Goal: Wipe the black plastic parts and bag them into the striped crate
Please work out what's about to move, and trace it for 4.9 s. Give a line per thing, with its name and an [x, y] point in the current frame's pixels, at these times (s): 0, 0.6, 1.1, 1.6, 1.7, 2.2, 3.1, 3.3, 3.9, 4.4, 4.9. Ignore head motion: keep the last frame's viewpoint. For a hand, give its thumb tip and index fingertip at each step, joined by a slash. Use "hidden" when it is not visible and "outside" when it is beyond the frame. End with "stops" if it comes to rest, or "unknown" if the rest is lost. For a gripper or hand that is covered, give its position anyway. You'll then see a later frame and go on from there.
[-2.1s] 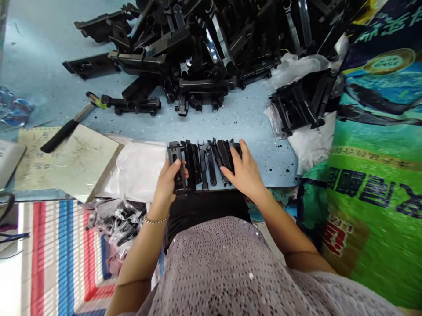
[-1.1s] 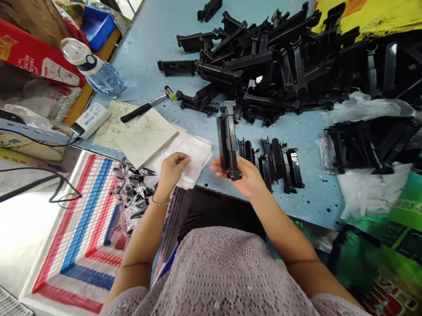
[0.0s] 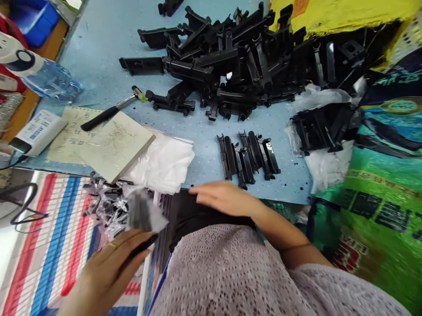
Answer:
black plastic part: [227, 156] [219, 155] [211, 141] [185, 176] [184, 163] [132, 238] hidden hidden hidden hidden hidden
black plastic part: [243, 165] [243, 165] [243, 165] [243, 165] [243, 165] [243, 165] [217, 159] [209, 151] [189, 171] [136, 234] hidden
small clear plastic bag: [165, 162] [165, 162] [174, 161] [168, 162] [170, 164] [128, 226] hidden hidden hidden hidden hidden
small clear plastic bag: hidden hidden hidden hidden hidden [166, 163] [171, 158] [174, 161] [163, 164] [126, 232] hidden
right hand: [203, 197]/[192, 193] [225, 157]/[220, 147] [211, 158]/[201, 156] [195, 189]/[192, 181] [192, 173]/[186, 168] [217, 197]/[208, 190] [221, 170]/[218, 163] [209, 164]/[203, 159] [193, 176]/[189, 183] [234, 163]/[226, 156] [251, 141]/[240, 139]

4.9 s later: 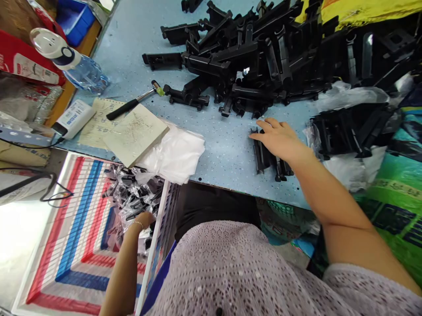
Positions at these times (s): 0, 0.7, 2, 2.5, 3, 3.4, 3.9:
black plastic part: [261, 152] [216, 135] hidden hidden hidden hidden hidden
black plastic part: [282, 167] [282, 167] [280, 157] [247, 144] [201, 138] [196, 168] [191, 155]
small clear plastic bag: hidden hidden [178, 153] [178, 153] [177, 158] [180, 154] [185, 148]
right hand: [263, 138]/[251, 136] [217, 152]/[208, 153] [282, 162]/[286, 155] [250, 156]/[245, 152] [206, 150]/[199, 152] [206, 174]/[203, 179] [203, 160]/[207, 150]

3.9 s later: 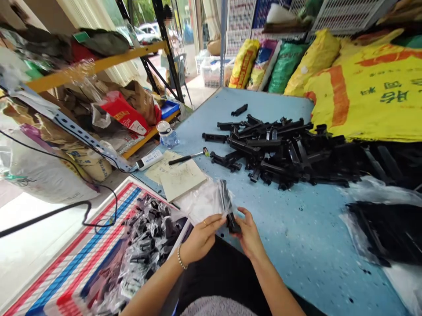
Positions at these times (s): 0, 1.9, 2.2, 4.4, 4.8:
black plastic part: [226, 162] [226, 162] [229, 161] [252, 205] [256, 217]
left hand: [213, 235]/[230, 222] [227, 220]/[231, 214] [243, 160]/[236, 150] [252, 203]/[245, 194] [250, 210]/[245, 196]
right hand: [232, 215]/[235, 207] [259, 217]/[255, 214] [259, 218]/[254, 216] [255, 225]/[254, 233] [271, 183]/[266, 181]

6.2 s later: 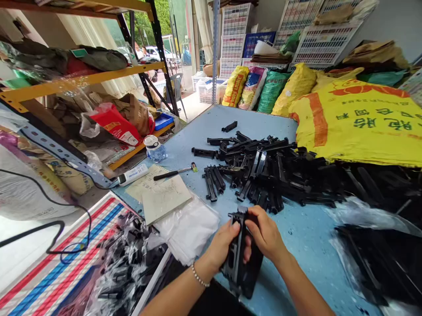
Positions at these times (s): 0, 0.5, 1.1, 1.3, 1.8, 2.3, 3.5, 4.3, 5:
black plastic part: [237, 250] [228, 213] [229, 219] [229, 220] [241, 254] [275, 276] stops
black plastic part: hidden [264, 213] [264, 213] [264, 213] [261, 213] [243, 232] [249, 261] stops
black plastic part: hidden hidden hidden hidden hidden hidden [280, 211] [227, 217] [244, 243]
black plastic part: hidden hidden hidden hidden hidden hidden [285, 192] [285, 192] [275, 196]
left hand: [238, 218]/[247, 233] [227, 194]/[230, 200] [227, 198]/[227, 193] [224, 200]/[224, 192] [238, 240]/[231, 225] [243, 223]/[241, 208] [246, 224]/[244, 217] [232, 208]/[224, 192] [231, 237]/[223, 224]
right hand: [247, 216]/[245, 209] [240, 225]/[238, 216] [239, 235]/[241, 228] [240, 235]/[240, 243] [255, 206]/[263, 207] [253, 226]/[255, 221] [284, 215]/[284, 219] [234, 225]/[239, 235] [279, 206]/[281, 200]

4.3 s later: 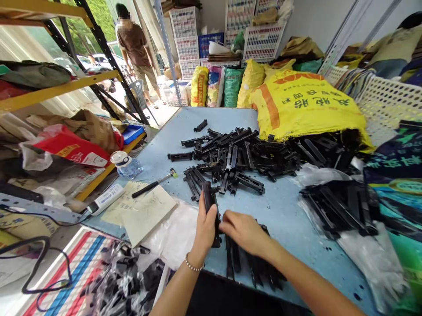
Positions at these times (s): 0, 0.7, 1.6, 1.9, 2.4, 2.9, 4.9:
black plastic part: [211, 213] [230, 232] [230, 232] [230, 232] [230, 232] [230, 232] [231, 220]
black plastic part: [249, 183] [253, 181] [216, 228] [216, 238] [221, 225] [214, 215] hidden
small clear plastic bag: [175, 233] [175, 233] [175, 233] [175, 233] [175, 233] [186, 227] outside
left hand: [216, 203]/[207, 190] [222, 231]/[214, 221] [217, 222]/[218, 222] [220, 233]/[218, 232] [219, 220]/[219, 218] [188, 233]/[187, 238] [155, 308]/outside
right hand: [220, 219]/[227, 226] [257, 189]/[258, 183] [222, 250]/[227, 256] [251, 247]/[248, 235] [237, 248]/[234, 225] [220, 235]/[217, 229] [237, 231]/[237, 219]

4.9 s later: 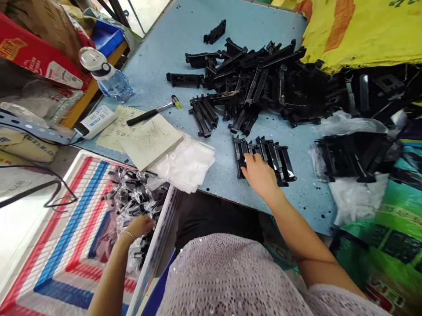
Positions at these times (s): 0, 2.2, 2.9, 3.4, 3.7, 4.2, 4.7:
black plastic part: [270, 158] [270, 158] [270, 158] [270, 158] [270, 158] [267, 155] [252, 154]
black plastic part: [256, 152] [246, 164] [210, 148] [210, 174] [204, 158] hidden hidden
small clear plastic bag: [188, 163] [146, 218] hidden hidden hidden hidden hidden
small clear plastic bag: hidden [187, 164] [187, 165] [191, 162] [195, 159] [136, 219] hidden
left hand: [165, 213]/[160, 219] [173, 206]/[170, 211] [195, 162]/[194, 164] [183, 163]/[193, 149] [202, 188]/[220, 170] [153, 221]/[154, 219] unknown
right hand: [244, 168]/[245, 158] [252, 173]/[254, 170] [213, 157]/[210, 156] [218, 181]/[213, 185] [209, 172]/[209, 168] [267, 164]/[264, 160] [259, 164]/[257, 158]

